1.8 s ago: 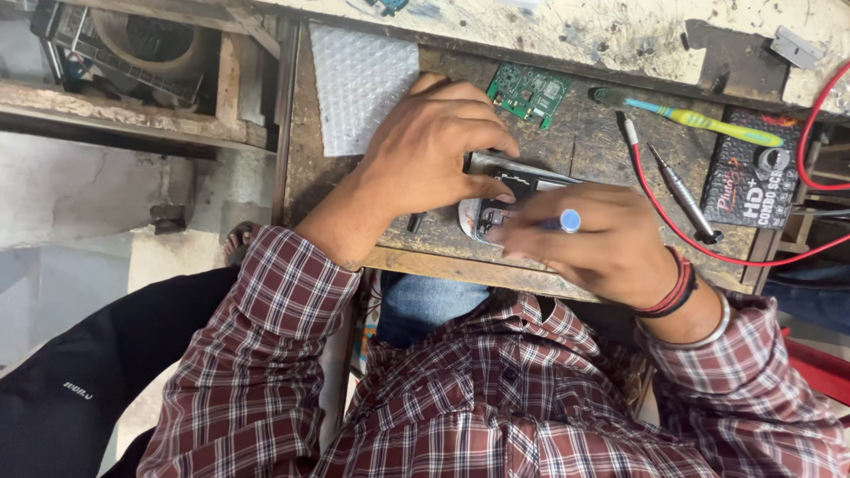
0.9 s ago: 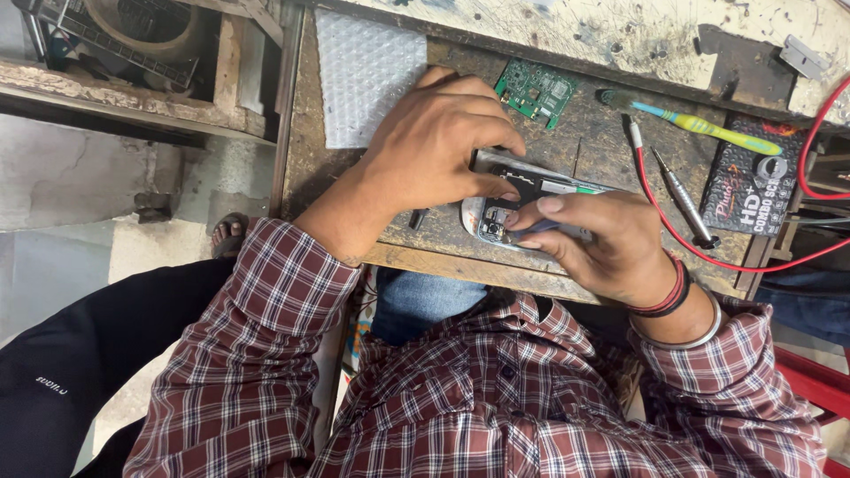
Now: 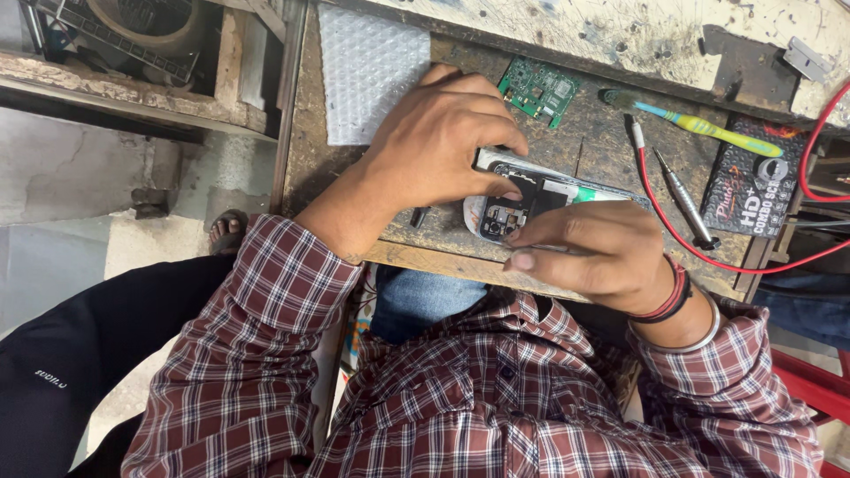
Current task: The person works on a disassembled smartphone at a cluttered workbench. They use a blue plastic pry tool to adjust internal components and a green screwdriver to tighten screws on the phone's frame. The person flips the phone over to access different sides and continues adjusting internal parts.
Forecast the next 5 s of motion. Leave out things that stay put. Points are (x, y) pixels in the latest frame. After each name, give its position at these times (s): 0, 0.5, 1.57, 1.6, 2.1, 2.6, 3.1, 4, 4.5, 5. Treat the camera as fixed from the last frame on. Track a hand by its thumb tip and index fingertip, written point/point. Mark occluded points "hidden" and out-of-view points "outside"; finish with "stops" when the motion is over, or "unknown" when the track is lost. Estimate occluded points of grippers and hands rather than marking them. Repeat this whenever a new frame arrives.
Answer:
blue precision screwdriver: hidden hidden hidden hidden hidden hidden hidden outside outside (667, 52)
left hand: (510, 209)/(514, 155) (510, 204)/(512, 162) (506, 205)/(505, 168) (506, 207)/(504, 168) (506, 202)/(504, 166) (508, 203)/(507, 167) (509, 201)/(508, 165) (524, 193)/(523, 162) (525, 193)/(527, 158) (537, 123)/(534, 76)
right hand: (528, 269)/(516, 257) (534, 284)/(502, 280) (518, 270)/(500, 263) (519, 261)/(503, 254) (520, 259)/(498, 256) (524, 253)/(507, 250) (524, 258)/(508, 253) outside outside (675, 46)/(708, 37)

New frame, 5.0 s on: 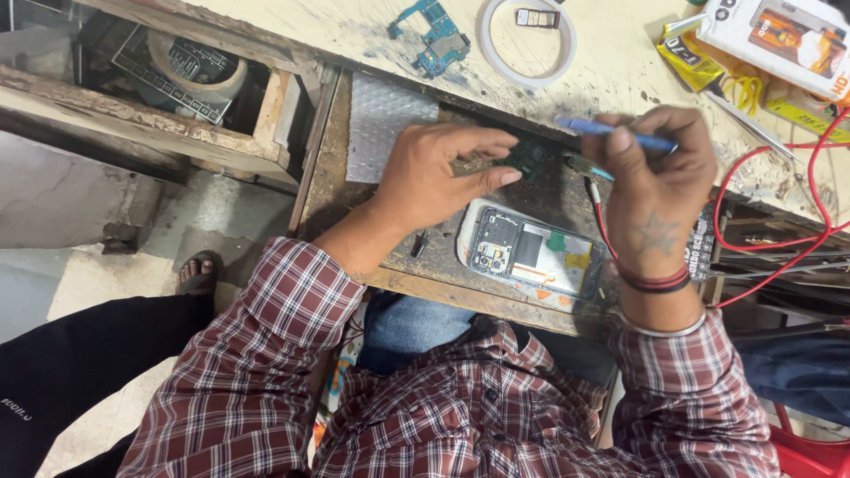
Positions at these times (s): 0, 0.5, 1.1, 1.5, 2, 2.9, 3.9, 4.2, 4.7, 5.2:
blue precision screwdriver: (611, 131) (565, 158) (576, 154) (637, 129) (628, 126) (588, 149) (588, 153) (584, 154) (543, 168) (541, 172)
left hand: (514, 179)/(511, 142) (500, 162)/(495, 147) (482, 158)/(483, 146) (472, 77)/(466, 69) (460, 45)/(470, 20) (513, 162)/(517, 136) (450, 174)/(452, 170) (434, 176)/(436, 169) (468, 186)/(461, 169) (468, 183)/(461, 168)
right hand: (616, 128)/(639, 123) (573, 158)/(595, 154) (591, 160)/(610, 156) (648, 135)/(665, 146) (637, 128)/(650, 135) (605, 142)/(628, 135) (597, 144)/(623, 143) (593, 145)/(619, 144) (547, 163)/(578, 148) (544, 167)/(572, 153)

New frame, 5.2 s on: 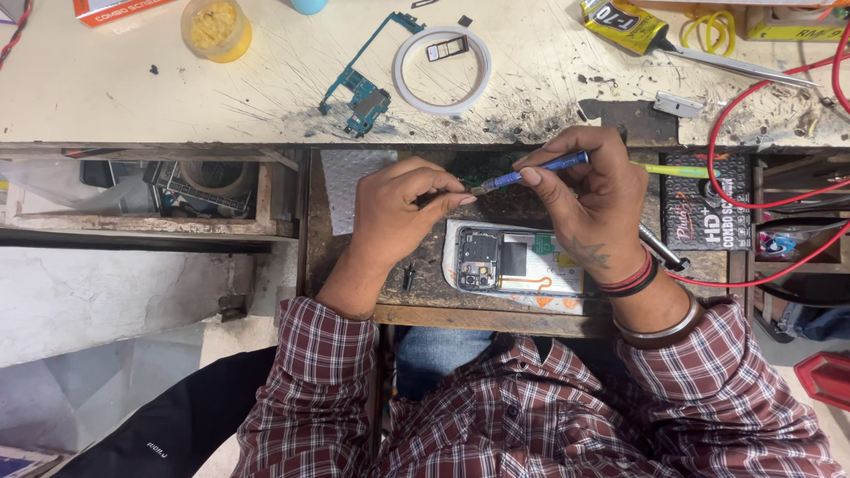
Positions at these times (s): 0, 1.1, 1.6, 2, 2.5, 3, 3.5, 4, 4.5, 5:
blue precision screwdriver: (527, 174) (691, 210) (674, 239) (652, 245) (653, 244) (665, 241) (671, 241) (657, 236) (646, 238) (625, 237)
left hand: (468, 200)/(457, 188) (502, 241)/(496, 206) (498, 265)/(494, 226) (487, 242)/(479, 222) unknown
right hand: (529, 168)/(554, 146) (684, 200)/(760, 177) (666, 232)/(713, 210) (646, 242)/(671, 215) (647, 240)/(679, 210) (665, 236)/(698, 206) (659, 238)/(688, 208) (644, 235)/(674, 203) (630, 230)/(645, 204) (625, 240)/(638, 210)

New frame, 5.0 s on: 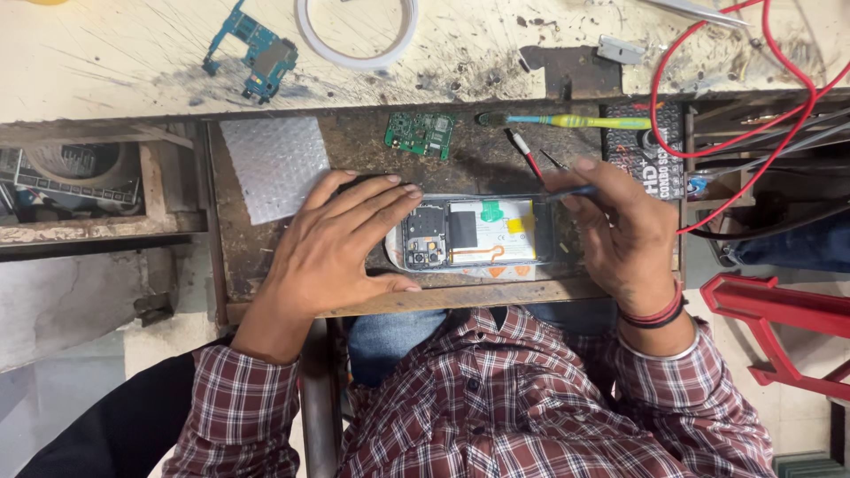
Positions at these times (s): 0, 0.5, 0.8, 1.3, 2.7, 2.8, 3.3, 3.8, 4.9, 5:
blue precision screwdriver: (570, 194) (574, 197) (572, 199) (590, 184) (476, 163) (471, 164) (467, 171) (464, 182) (466, 177) (476, 175)
left hand: (417, 296)/(413, 194) (412, 279)/(414, 197) (415, 279)/(416, 195) (415, 281)/(415, 192) (382, 187)/(380, 175) (385, 190)/(381, 179) (404, 204)/(388, 170) (395, 195)/(388, 182) stops
right hand: (569, 196)/(582, 165) (573, 195)/(590, 160) (572, 197)/(587, 168) (583, 206)/(601, 159) (459, 173)/(460, 160) (454, 172)/(455, 159) (459, 182)/(459, 170) (455, 197)/(456, 185) (455, 190)/(456, 175) (466, 184)/(471, 162)

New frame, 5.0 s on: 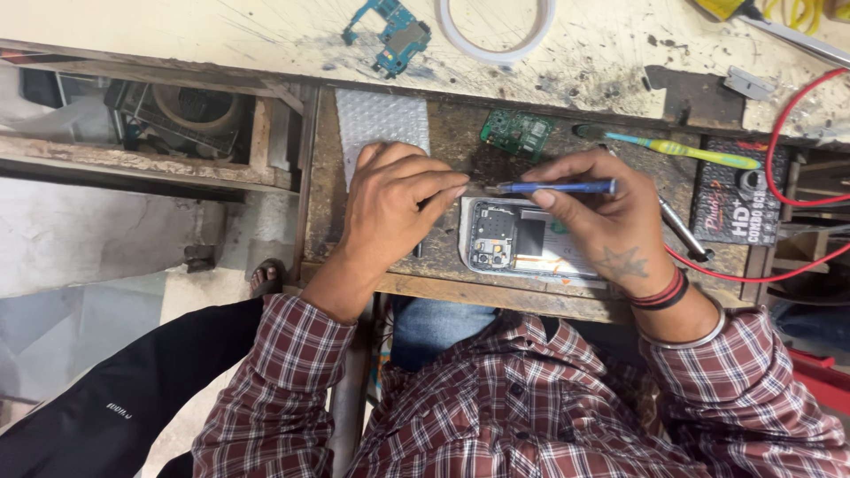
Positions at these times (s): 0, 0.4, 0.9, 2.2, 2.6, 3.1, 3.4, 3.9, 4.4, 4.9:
blue precision screwdriver: (551, 187) (693, 204) (703, 226) (667, 221) (667, 220) (669, 219) (664, 217) (663, 221) (657, 217) (553, 230)
left hand: (462, 188)/(461, 177) (465, 219)/(473, 210) (463, 235)/(466, 224) (462, 234)/(466, 225) (462, 234)/(464, 226) (462, 233)/(464, 224) (461, 232)/(464, 223) (462, 233)/(466, 223) (466, 232)/(468, 222) (467, 219)/(467, 210)
right hand: (539, 194)/(548, 174) (670, 207)/(756, 173) (665, 223)/(733, 199) (642, 220)/(688, 186) (644, 221)/(674, 190) (642, 216)/(670, 183) (633, 216)/(678, 182) (633, 218)/(681, 183) (644, 222)/(695, 181) (540, 236)/(594, 225)

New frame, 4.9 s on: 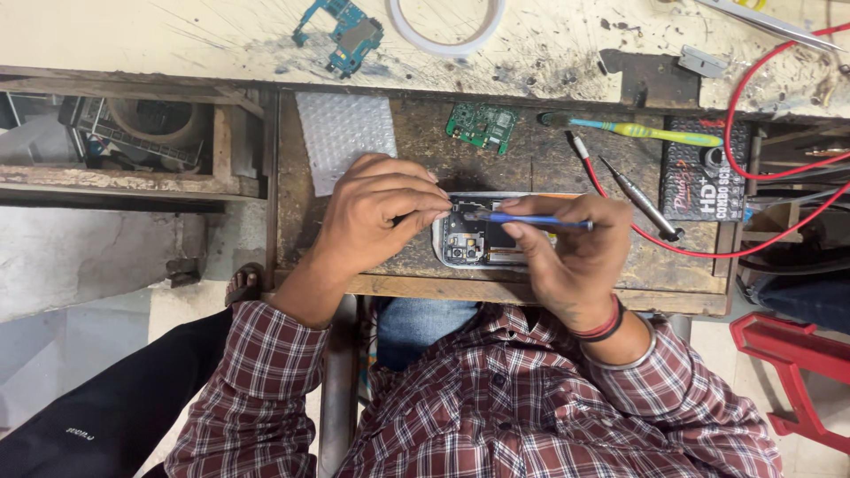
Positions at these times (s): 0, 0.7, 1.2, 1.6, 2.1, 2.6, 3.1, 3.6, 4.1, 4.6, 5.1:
blue precision screwdriver: (529, 219) (510, 222) (513, 224) (679, 236) (666, 238) (628, 241) (632, 234) (633, 230) (634, 228) stops
left hand: (444, 214)/(443, 205) (448, 216)/(445, 204) (453, 228)/(448, 195) (444, 288)/(463, 197) (442, 285)/(457, 200) (442, 285)/(456, 201) (442, 282)/(459, 201) (444, 282)/(458, 201) (443, 277)/(455, 203) (446, 276)/(462, 201) (446, 274)/(463, 198)
right hand: (517, 226)/(568, 211) (503, 228)/(545, 220) (504, 229)/(545, 220) (648, 229)/(732, 221) (639, 235)/(708, 220) (625, 243)/(644, 220) (619, 232)/(648, 200) (625, 226)/(653, 192) (614, 227)/(656, 193) (610, 225)/(647, 198) (611, 225)/(657, 202)

